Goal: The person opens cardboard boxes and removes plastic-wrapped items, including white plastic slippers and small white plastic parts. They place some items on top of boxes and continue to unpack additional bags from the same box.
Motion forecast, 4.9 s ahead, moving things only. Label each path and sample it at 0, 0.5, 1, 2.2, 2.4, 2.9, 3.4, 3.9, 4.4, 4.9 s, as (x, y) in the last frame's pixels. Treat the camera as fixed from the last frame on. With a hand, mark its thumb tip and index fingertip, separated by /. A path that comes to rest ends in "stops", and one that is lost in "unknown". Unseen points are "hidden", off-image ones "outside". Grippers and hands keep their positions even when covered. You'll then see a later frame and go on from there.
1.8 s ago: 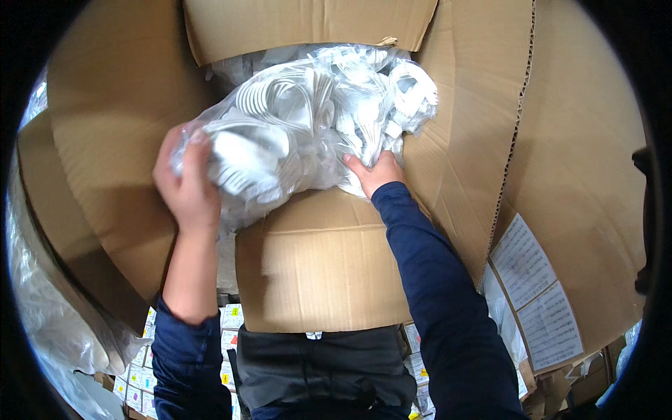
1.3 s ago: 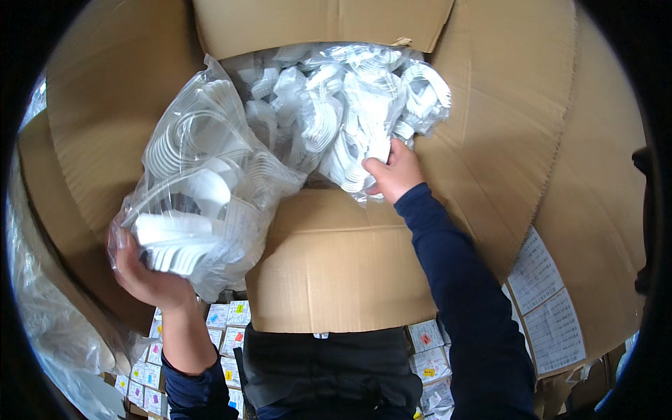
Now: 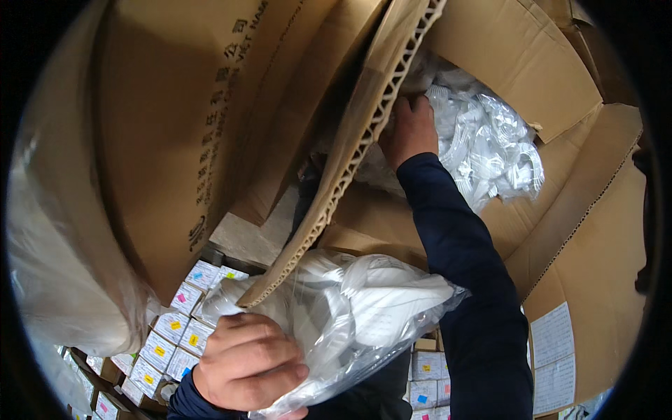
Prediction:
clear bag of white plastic parts with paper label: (352, 315) (343, 304) (340, 303) (335, 300) (347, 299) (375, 314) (368, 293) (335, 274) (337, 248) (416, 153)
clear bag of white plastic parts with blue handwriting: (391, 147) (415, 147) (421, 141) (439, 171) (390, 161) (405, 137) (405, 137) (405, 137) (405, 137) hidden
brown cardboard box with taped flaps: (410, 184) (411, 194) (411, 195) (414, 193) (419, 186) (430, 187) (438, 197) stops
left hand: (308, 417)/(291, 368) (318, 390)/(302, 353) (317, 400)/(292, 351) (313, 390)/(290, 345) (316, 391)/(285, 347) (353, 403)/(324, 369) (338, 388)/(300, 348) (279, 369)/(247, 315) (200, 300)/(204, 246) (431, 90)/(390, 75)
right hand: (381, 127)/(398, 107) (448, 153)/(463, 139) (465, 151)/(477, 142) (489, 187)/(499, 171) (418, 159)/(425, 133) (507, 165)/(504, 157) (443, 215)/(438, 212) (403, 192)/(377, 199) (419, 183)/(360, 184) (468, 149)/(442, 137)

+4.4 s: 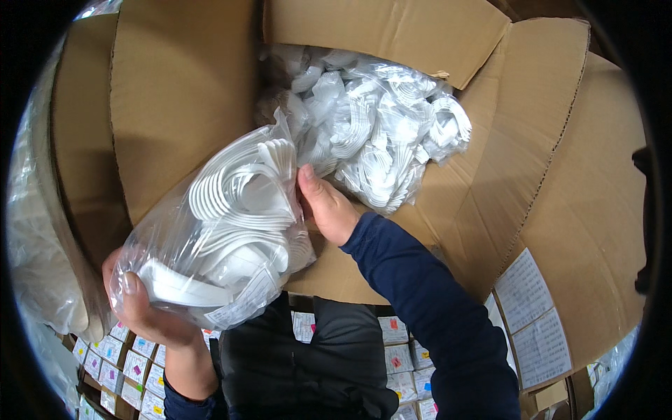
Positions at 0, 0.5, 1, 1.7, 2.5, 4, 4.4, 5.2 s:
clear bag of white plastic parts with paper label: (220, 231) (301, 138) (344, 178) hidden hidden hidden hidden hidden
brown cardboard box with taped flaps: (352, 168) (352, 168) (352, 168) (352, 168) (352, 168) (352, 168) (352, 168) (335, 176)
left hand: (124, 276)/(133, 244) (277, 79)/(257, 79) (291, 241)/(302, 213) (214, 295)/(218, 267) (208, 286)/(205, 257) (208, 281)/(200, 254) (208, 281)/(200, 254) (253, 282)/(273, 269)
right hand: (305, 164)/(269, 181) (361, 119)/(345, 118) (318, 314)/(318, 298) (245, 308)/(242, 305) (241, 311)/(249, 306) (250, 308)/(261, 304) (250, 307)/(262, 303) (232, 306)/(243, 302)

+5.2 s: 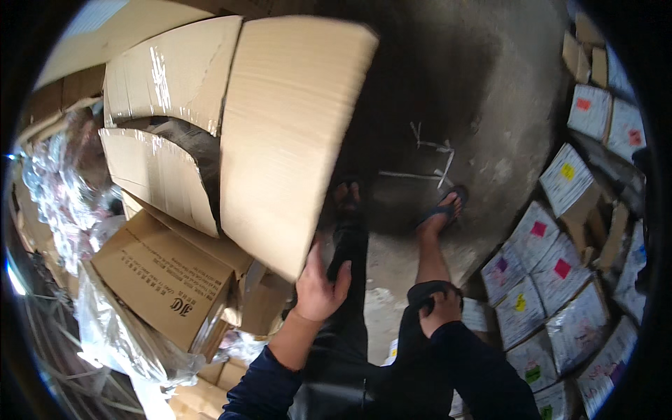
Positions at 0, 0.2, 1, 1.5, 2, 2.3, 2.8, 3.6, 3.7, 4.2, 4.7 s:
brown cardboard box with taped flaps: (226, 142) (214, 129) (204, 113) (210, 109) (208, 109) (210, 108) (213, 107) (214, 107) (214, 106) (212, 114) (204, 115)
left hand: (341, 269)/(313, 238) (259, 278)/(191, 264) (232, 202)/(172, 152) (234, 209)/(173, 154) (230, 213)/(177, 152) (230, 213)/(177, 151) (231, 212)/(182, 150) (233, 209)/(179, 150) (234, 208)/(179, 150) (243, 208)/(196, 159) (258, 202)/(232, 165)
right hand: (425, 309)/(437, 294) (424, 314)/(431, 302) (415, 322)/(420, 313) (415, 320)/(419, 312) (414, 319)/(419, 311) (412, 317)/(417, 308) (407, 315)/(413, 303) (408, 315)/(413, 303) (408, 315)/(413, 303) (416, 314)/(422, 303) (431, 303)/(439, 291)

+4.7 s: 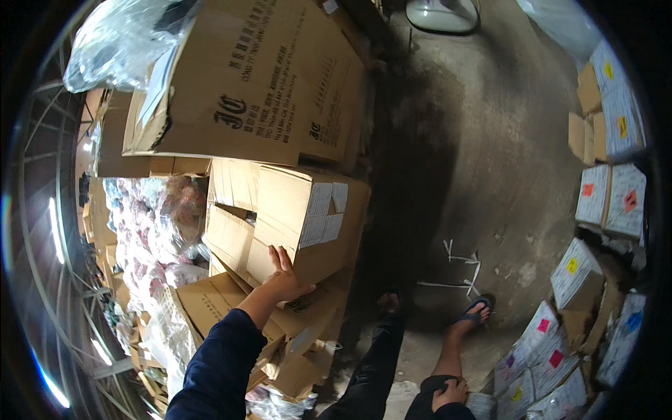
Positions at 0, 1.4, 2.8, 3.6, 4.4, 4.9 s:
clear bag of white plastic parts with paper label: hidden hidden (248, 222) (267, 249) (246, 258) (232, 255)
brown cardboard box with taped flaps: (286, 223) (249, 225) (233, 240) (240, 260) stops
left hand: (314, 292)/(300, 263) (330, 277)/(303, 241) (295, 263)/(300, 266) (286, 282)/(292, 281) (241, 277)/(261, 273) (244, 269)/(271, 268)
right hand: (439, 391)/(449, 383) (231, 181)/(236, 170) (269, 249)/(263, 202) (299, 229)/(305, 226) (297, 227)/(301, 227) (257, 202)/(259, 202)

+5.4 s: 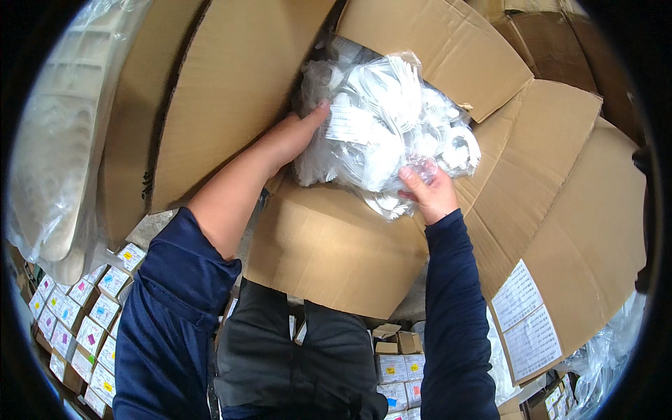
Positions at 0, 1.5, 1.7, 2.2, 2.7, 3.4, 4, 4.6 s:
left hand: (336, 116)/(318, 122) (328, 127)/(296, 119) (326, 124)/(305, 126) (325, 125)/(311, 125) (324, 125)/(310, 127) (327, 125)/(312, 129) (327, 126)/(311, 131) (369, 112)/(394, 33)
right hand: (413, 164)/(410, 160) (448, 173)/(440, 169) (430, 179)/(428, 168) (431, 177)/(423, 169) (432, 177)/(424, 169) (432, 179)/(423, 172) (429, 180)/(422, 174) (468, 147)/(476, 135)

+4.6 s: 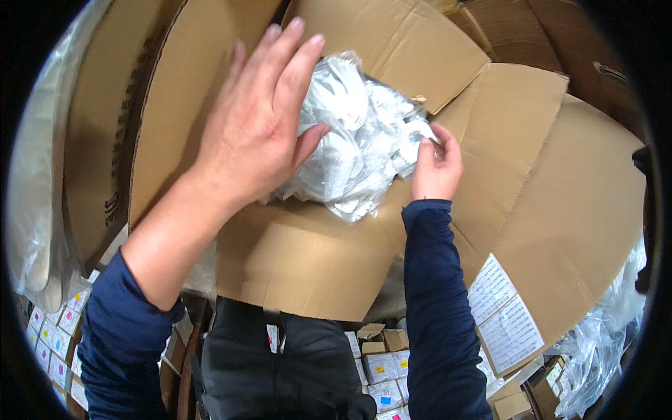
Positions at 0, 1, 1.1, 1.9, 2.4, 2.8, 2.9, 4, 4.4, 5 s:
brown cardboard box with taped flaps: (326, 157) (327, 142) (328, 143) (337, 153) (330, 156) (327, 153) (328, 151) (331, 160) stops
left hand: (308, 118)/(318, 35) outside outside (186, 78)/outside (187, 69)/outside (193, 69)/outside (198, 71)/outside (193, 85)/outside (195, 84)/(249, 4) (194, 89)/(244, 10)
right hand: (423, 141)/(431, 127) (340, 156)/(348, 134) (344, 164)/(358, 146) (478, 175)/(496, 172) (483, 180)/(496, 177) (437, 155)/(449, 152) (434, 152)/(444, 147) (491, 179)/(507, 179) stops

